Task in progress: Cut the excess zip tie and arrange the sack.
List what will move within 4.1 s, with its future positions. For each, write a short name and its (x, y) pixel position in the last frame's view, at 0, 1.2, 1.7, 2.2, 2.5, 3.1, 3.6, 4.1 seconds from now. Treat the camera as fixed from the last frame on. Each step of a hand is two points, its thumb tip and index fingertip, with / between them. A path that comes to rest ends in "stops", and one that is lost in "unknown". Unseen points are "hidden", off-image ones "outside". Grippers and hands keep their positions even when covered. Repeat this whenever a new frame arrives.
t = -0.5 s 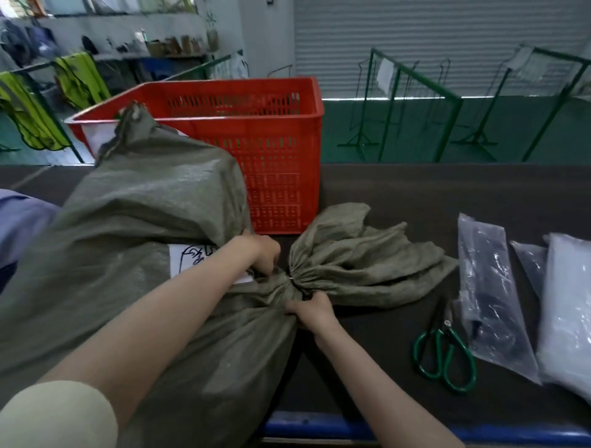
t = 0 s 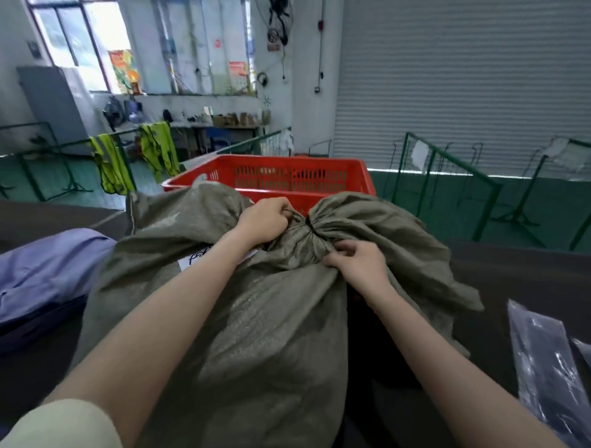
gray-green woven sack with white label: (254, 300) (257, 248) (298, 169) (272, 70) (246, 48) (251, 87) (280, 154) (292, 184)
left hand: (284, 212)/(291, 214) (250, 124)/(234, 126) (269, 43)/(259, 45) outside outside outside (260, 98)/(261, 99) (263, 166)/(264, 158)
right hand: (323, 254)/(330, 242) (288, 151)/(292, 133) (349, 13)/outside outside outside outside (302, 86)/(291, 62) (302, 160)/(297, 148)

